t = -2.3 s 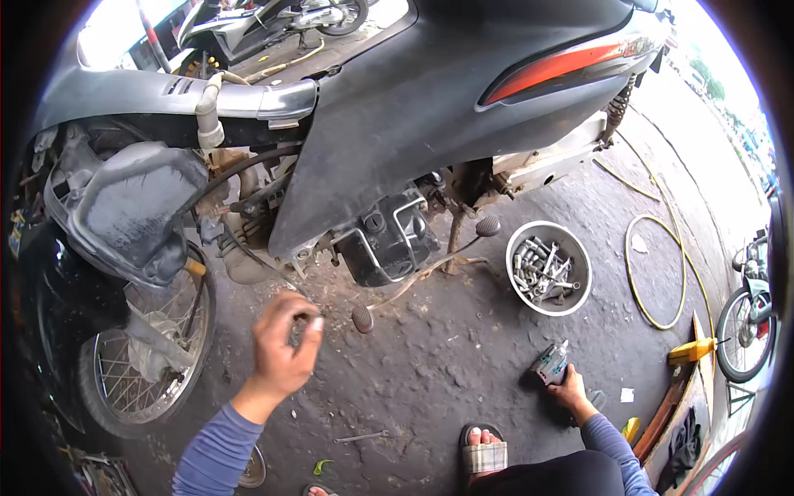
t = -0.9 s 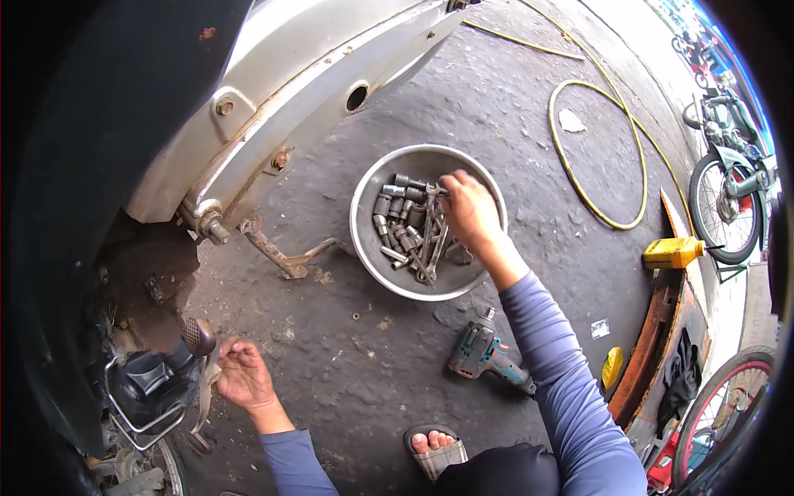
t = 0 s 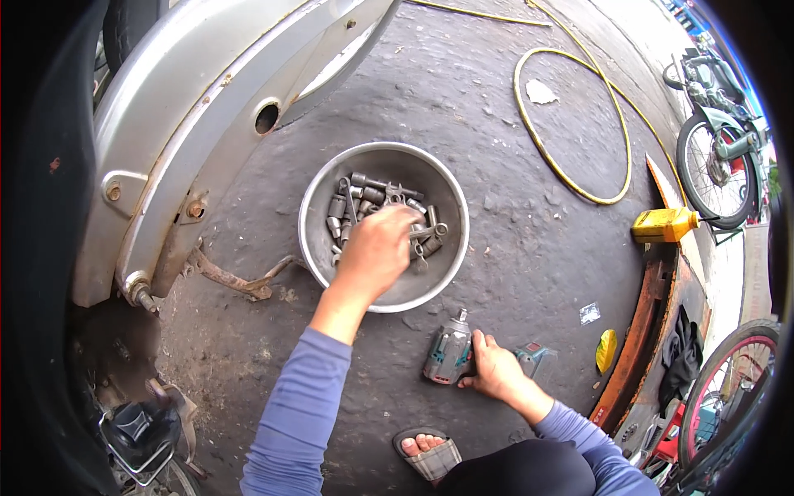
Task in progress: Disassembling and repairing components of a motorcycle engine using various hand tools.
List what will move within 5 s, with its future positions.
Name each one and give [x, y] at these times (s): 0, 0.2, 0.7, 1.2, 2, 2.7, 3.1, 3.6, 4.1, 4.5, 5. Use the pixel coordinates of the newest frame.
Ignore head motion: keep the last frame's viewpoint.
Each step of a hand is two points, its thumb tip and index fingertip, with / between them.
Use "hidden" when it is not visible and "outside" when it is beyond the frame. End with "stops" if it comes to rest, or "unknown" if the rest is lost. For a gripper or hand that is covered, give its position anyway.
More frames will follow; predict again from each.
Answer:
teal cordless impact wrench: [471, 357] [466, 360] [459, 358] [471, 385] [391, 405] [391, 405] [385, 382] [341, 283] [327, 260] [336, 251] [342, 240]
long steel socket: hidden hidden hidden hidden hidden [263, 423] [250, 422] [206, 352] [207, 343] [214, 320] [212, 316]
steel socket adapter bit: hidden hidden hidden hidden [302, 442] [317, 400] [292, 402] [225, 328] [231, 302] [236, 278] [234, 274]
left hand: [406, 226]/[410, 211] [424, 237]/[422, 229] [313, 206]/[317, 197] [377, 232]/[364, 224] [280, 449]/[301, 439] [264, 426]/[253, 419] [257, 425]/[243, 409] [187, 404]/[185, 384] [187, 403]/[191, 391] [184, 397]/[184, 375] [184, 396]/[186, 375]
right hand: [465, 373]/[478, 336] [458, 376]/[471, 346] [453, 372]/[465, 349] [469, 414]/[467, 394] [382, 444]/[371, 433] [375, 437]/[363, 421] [358, 415]/[355, 404] [281, 330]/[314, 293] [259, 313]/[278, 277] [257, 301]/[289, 265] [255, 296]/[293, 250]

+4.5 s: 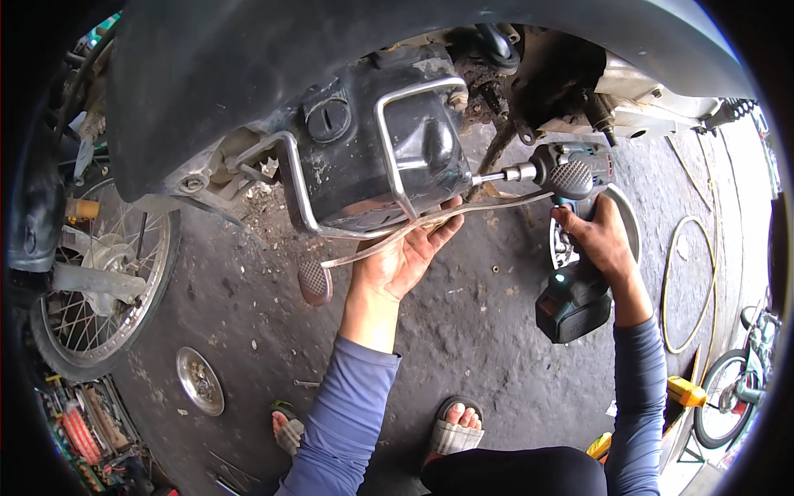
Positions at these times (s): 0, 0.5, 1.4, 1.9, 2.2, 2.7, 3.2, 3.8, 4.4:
teal cordless impact wrench: [577, 229] [583, 227] [581, 225] [572, 234] [571, 286] [544, 378] [535, 385] stops
long steel socket: [471, 181] [474, 178] [471, 178] [465, 191] [489, 246] [513, 319] [535, 320] [527, 320] [523, 319]
steel socket adapter bit: [502, 175] [503, 171] [502, 171] [497, 184] [523, 240] [537, 332] [566, 320] [630, 288] [630, 288]
left hand: [402, 203]/[428, 188] [406, 203]/[431, 189] [402, 202]/[425, 189] [396, 206]/[425, 189] [463, 257]/[474, 232] [518, 346]/[519, 333] [331, 243]/[341, 205] [328, 247]/[367, 212] [434, 309]/[434, 309]
right hand: [557, 209]/[576, 210] [563, 205]/[589, 206] [562, 205]/[584, 206] [551, 217]/[564, 211] [559, 280]/[570, 274] [551, 379]/[558, 377] [543, 325]/[557, 302] [511, 158]/[499, 178] [539, 334]/[543, 328]

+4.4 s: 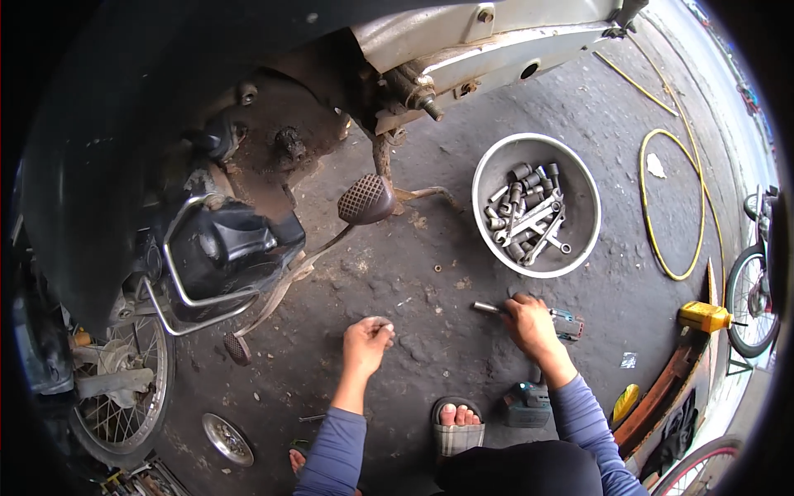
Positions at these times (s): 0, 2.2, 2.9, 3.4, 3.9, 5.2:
teal cordless impact wrench: [543, 353] [552, 332] [552, 338] [543, 354] [339, 441] [358, 441]
long steel socket: [485, 308] hidden hidden [262, 427] hidden [253, 412]
steel socket adapter bit: [538, 272] [538, 272] [417, 365] hidden hidden [244, 422]
left hand: [391, 325]/[392, 324] [420, 309]/[423, 299] [449, 342]/[444, 330] [273, 438]/[269, 440] [267, 422]/[258, 416] [260, 478]/[264, 483]
right hand: [508, 316]/[510, 309] [539, 342]/[556, 334] [556, 335]/[550, 338] [513, 386]/[515, 373] [330, 471]/[327, 452] [542, 309]/[537, 285]

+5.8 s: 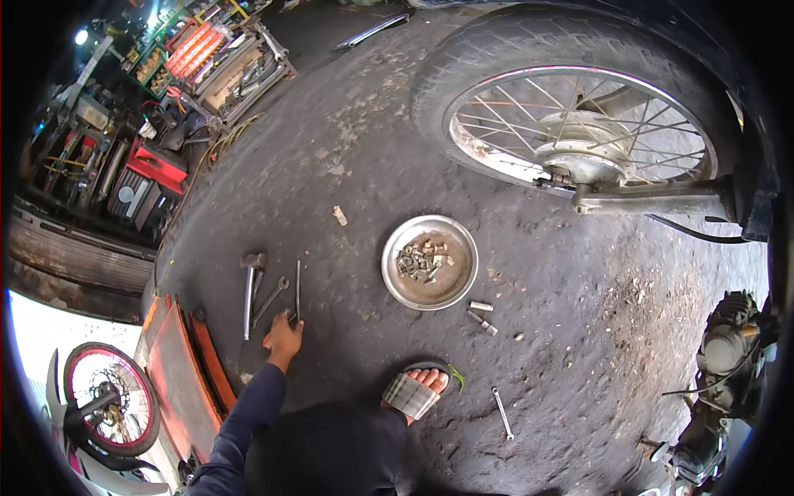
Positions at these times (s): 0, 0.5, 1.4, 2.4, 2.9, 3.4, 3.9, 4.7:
long steel socket: [480, 305] [480, 305] [480, 305] [480, 305] [480, 305] [473, 337] [463, 378] hidden
steel socket adapter bit: [484, 324] [484, 324] [484, 324] [484, 324] [484, 324] [495, 355] [506, 390] hidden
long thin metal rod: [298, 293] [338, 284] hidden hidden hidden hidden hidden hidden
left hand: [302, 320]/[294, 315] [325, 318]/[322, 318] outside [586, 477]/[610, 481] outside [463, 319]/[486, 300] [481, 387]/[486, 387] outside/[564, 484]
right hand: [585, 493]/[597, 480] outside outside outside outside outside outside outside

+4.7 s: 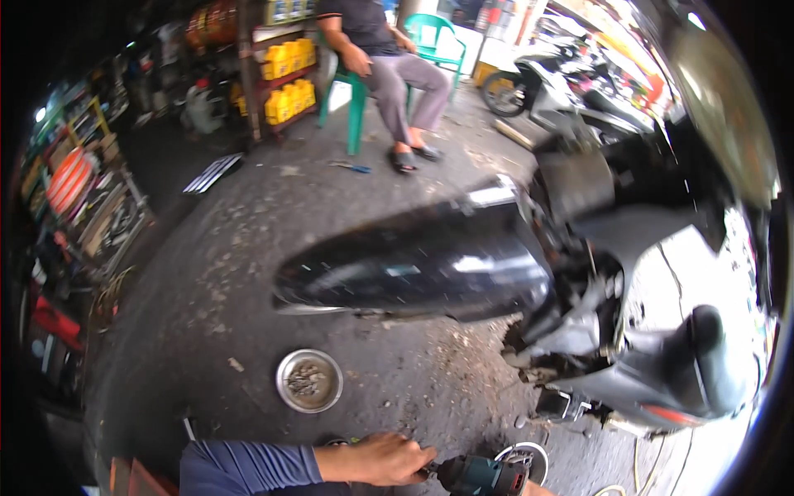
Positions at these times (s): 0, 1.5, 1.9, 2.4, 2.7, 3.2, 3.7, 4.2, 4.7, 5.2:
teal cordless impact wrench: [481, 476] [463, 34] [606, 103] [662, 127] [614, 179] [524, 238] [505, 255] [509, 287] stops
long steel socket: hidden hidden [635, 93] [702, 165] [651, 215] [580, 291] [544, 305] [525, 321] [529, 319] [518, 330]
steel socket adapter bit: hidden hidden [628, 96] [693, 147] [643, 199] [550, 277] [535, 280] [528, 303] [533, 302] [522, 311]
left hand: [420, 476]/[418, 457] outside [615, 73]/[636, 99] [615, 238]/[613, 242] [609, 241]/[606, 251] [576, 279]/[573, 282] [538, 293]/[536, 297] [514, 330]/[503, 326] [519, 332]/[507, 328] unknown
right hand: [474, 494]/[468, 479] [447, 25]/[447, 32] [582, 79]/[587, 89] [662, 125]/[670, 144] [607, 182]/[609, 200] [531, 244]/[529, 257] [504, 267]/[510, 282] [517, 290]/[512, 294] [516, 288]/[506, 290] [521, 292]/[513, 296]

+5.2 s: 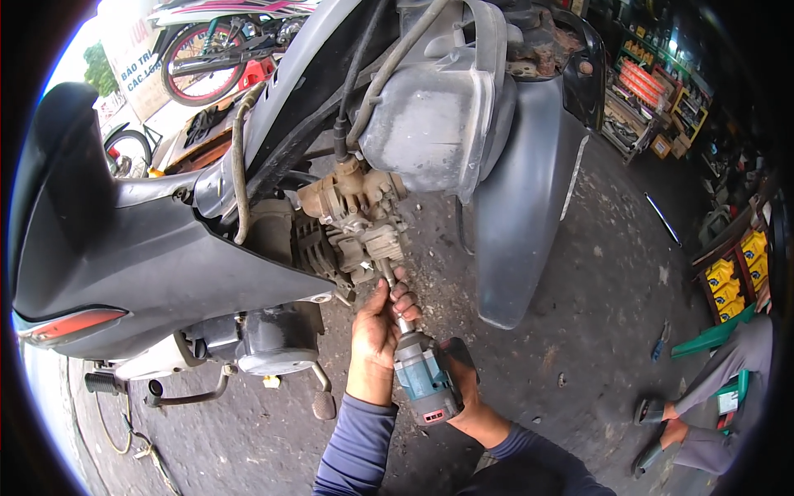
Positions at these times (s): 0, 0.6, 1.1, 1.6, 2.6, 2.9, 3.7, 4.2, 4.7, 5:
teal cordless impact wrench: [431, 376] [431, 381] [433, 384] [429, 383] [446, 382] [422, 391] [513, 438] [663, 392] [685, 181] [640, 122]
long steel socket: [387, 270] [389, 271] [388, 277] [385, 275] [406, 276] [373, 284] [445, 362] [645, 308] [633, 144] [589, 103]
steel socket adapter bit: [401, 312] [399, 307] [399, 312] [395, 311] [416, 311] [386, 320] [464, 402] hidden hidden hidden
right hand: [416, 386]/[427, 359] [419, 386]/[431, 353] [422, 392]/[432, 357] [420, 391]/[430, 357] [423, 392]/[432, 361] [425, 391]/[431, 361] [512, 435]/[511, 415] [659, 396]/[660, 377] [681, 183]/[674, 176] [637, 120]/[631, 125]

